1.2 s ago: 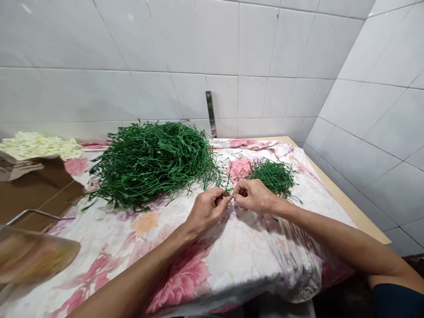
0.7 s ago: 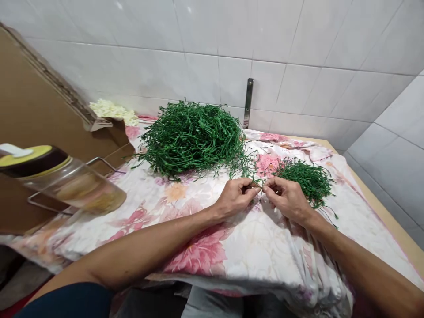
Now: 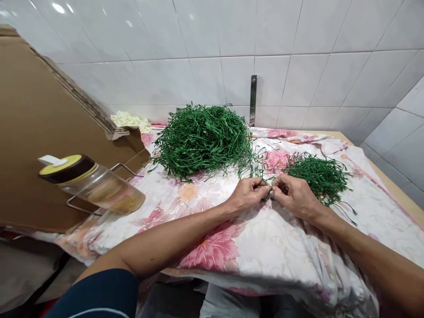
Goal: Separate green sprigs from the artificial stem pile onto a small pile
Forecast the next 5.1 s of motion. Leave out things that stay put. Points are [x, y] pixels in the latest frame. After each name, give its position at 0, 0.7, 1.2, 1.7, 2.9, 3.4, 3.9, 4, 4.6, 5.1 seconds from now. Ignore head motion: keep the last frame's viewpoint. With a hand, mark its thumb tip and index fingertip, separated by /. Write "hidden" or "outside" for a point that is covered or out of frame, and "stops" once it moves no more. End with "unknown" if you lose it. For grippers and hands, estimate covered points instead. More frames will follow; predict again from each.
tangled bunch of green sprigs: [268, 185] [263, 184] [267, 182] [266, 184] [267, 182] [265, 184] [263, 182] [260, 181] [263, 181] [266, 177]
single green sprig: [273, 182] [295, 166] hidden hidden hidden hidden hidden hidden hidden hidden
single green sprig: hidden hidden hidden hidden hidden [270, 188] [276, 185] [286, 175] hidden hidden
left hand: [272, 189]/[268, 194] [272, 180]/[267, 189] [270, 178]/[267, 183] [271, 178]/[266, 190] [270, 179]/[259, 188] [268, 180]/[259, 188] [268, 176]/[262, 189] [267, 174]/[263, 185] [273, 183]/[272, 186] [271, 193]/[271, 197]
right hand: [276, 189]/[276, 192] [298, 167]/[299, 168] [277, 181]/[276, 175] [271, 184]/[270, 182] [270, 184]/[274, 190] [268, 188]/[270, 192] [276, 177]/[279, 182] [287, 169]/[289, 173] [292, 172]/[289, 169] [274, 184]/[274, 186]

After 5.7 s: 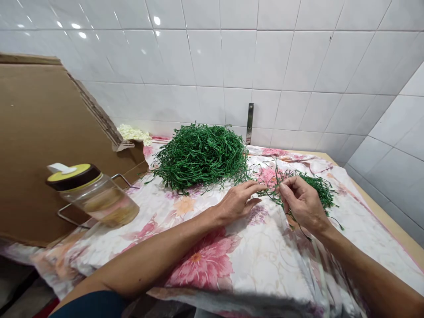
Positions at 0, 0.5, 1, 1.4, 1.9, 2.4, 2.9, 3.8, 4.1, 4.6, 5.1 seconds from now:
tangled bunch of green sprigs: [273, 190] [265, 190] [266, 192] [262, 187] [267, 199] [262, 201] [249, 205] [257, 204] [262, 199] [266, 200] [265, 206]
left hand: [261, 201]/[270, 188] [264, 198]/[264, 188] [266, 192]/[262, 194] [256, 180]/[251, 189] [263, 201]/[265, 195] [265, 201]/[262, 200] [256, 180]/[251, 187] [252, 182]/[250, 179] [260, 193]/[260, 189] [262, 204]/[265, 200] [265, 207]/[268, 208]
right hand: [281, 185]/[283, 191] [270, 195]/[270, 193] [273, 190]/[275, 195] [279, 185]/[281, 191] [276, 188]/[278, 192] [273, 196]/[273, 198] [271, 193]/[276, 199] [279, 189]/[281, 193] [279, 189]/[281, 192] [275, 192]/[278, 195] [271, 194]/[273, 197]

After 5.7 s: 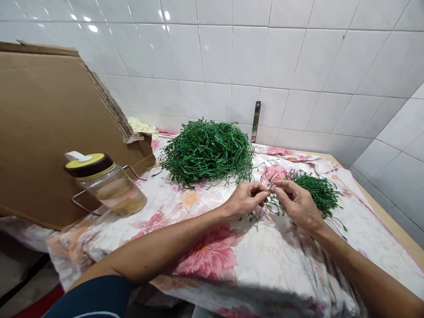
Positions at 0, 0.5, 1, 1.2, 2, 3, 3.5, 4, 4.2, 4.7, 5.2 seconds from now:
left hand: [272, 193]/[268, 198] [268, 194]/[266, 193] [270, 195]/[268, 193] [270, 192]/[268, 192] [266, 197]/[269, 198] [268, 198]/[268, 196] [265, 201]/[269, 197] [266, 200]/[269, 199] stops
right hand: [276, 190]/[273, 186] [277, 191]/[275, 189] [276, 194]/[272, 192] [277, 195]/[273, 195] [270, 200]/[271, 202] [272, 200]/[270, 202] [271, 201]/[268, 202] [274, 200]/[273, 203] [276, 197]/[276, 201] [273, 200]/[271, 201] [274, 201]/[270, 199]

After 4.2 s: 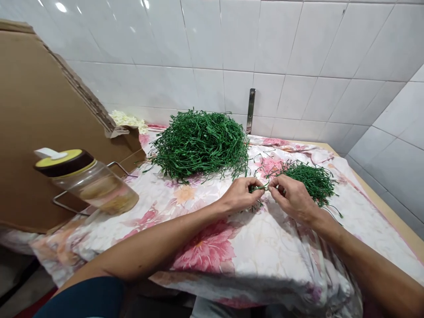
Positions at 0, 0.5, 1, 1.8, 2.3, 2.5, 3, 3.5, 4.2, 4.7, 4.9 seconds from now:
tangled bunch of green sprigs: [261, 191] [259, 197] [261, 194] [263, 195] [258, 195] [257, 196] [256, 195] [241, 180] [251, 191] [257, 192] [257, 193]
left hand: [262, 191]/[264, 192] [264, 191]/[264, 192] [264, 191]/[264, 195] [267, 194]/[267, 197] [267, 190]/[266, 193] [265, 190]/[265, 193] [265, 187]/[265, 191] [251, 167]/[246, 174] [265, 178]/[264, 180] [269, 182]/[267, 185] [268, 181]/[267, 185]
right hand: [273, 189]/[272, 192] [269, 191]/[267, 192] [271, 192]/[267, 191] [269, 198]/[273, 199] [266, 194]/[270, 195] [266, 194]/[270, 197] [267, 192]/[269, 194] [268, 199]/[270, 201] [279, 178]/[277, 175] [271, 181]/[270, 181] [273, 184]/[270, 185]

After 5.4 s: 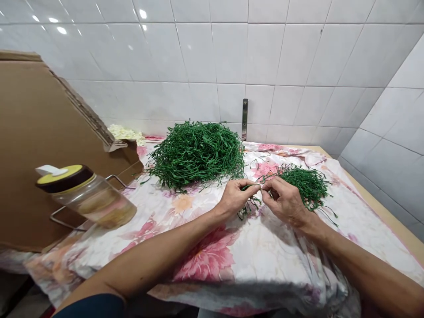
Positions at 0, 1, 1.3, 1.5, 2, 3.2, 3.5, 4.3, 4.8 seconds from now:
tangled bunch of green sprigs: [251, 198] [247, 194] [253, 198] [253, 199] [254, 198] [260, 197] [263, 196] stops
left hand: [261, 188]/[262, 190] [258, 177]/[259, 182] [262, 183]/[258, 187] [262, 184]/[260, 190] [262, 183]/[260, 189] [262, 188]/[259, 193] [261, 191]/[259, 197] [262, 192]/[262, 195] [262, 195]/[262, 199]
right hand: [267, 191]/[264, 193] [298, 165]/[297, 161] [262, 190]/[263, 192] [263, 191]/[262, 191] [263, 192]/[263, 193] [267, 191]/[266, 196] [264, 193]/[266, 196] [266, 195]/[271, 199] [264, 197]/[271, 202]

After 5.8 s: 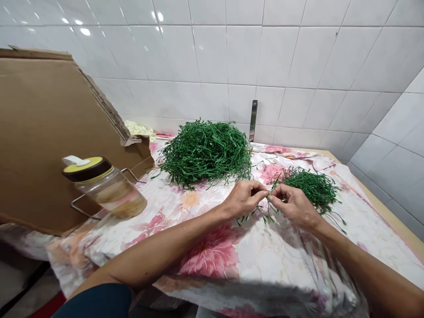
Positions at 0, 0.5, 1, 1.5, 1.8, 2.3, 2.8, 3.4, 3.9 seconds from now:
tangled bunch of green sprigs: [262, 207] [260, 206] [245, 191] [255, 194] [255, 195] [256, 195] [257, 197] stops
single green sprig: hidden [269, 194] [282, 183] [301, 177] hidden hidden hidden hidden hidden
left hand: [268, 193]/[267, 197] [266, 194]/[265, 198] [256, 175]/[254, 180] [267, 183]/[264, 186] [266, 183]/[263, 186] [266, 184]/[263, 184] [267, 186]/[264, 186] stops
right hand: [270, 197]/[273, 202] [271, 198]/[271, 202] [286, 183]/[288, 185] [306, 177]/[304, 177] [303, 174]/[304, 171] [304, 174]/[306, 171] [306, 171]/[306, 171] [305, 181]/[301, 171] [305, 184]/[303, 178]

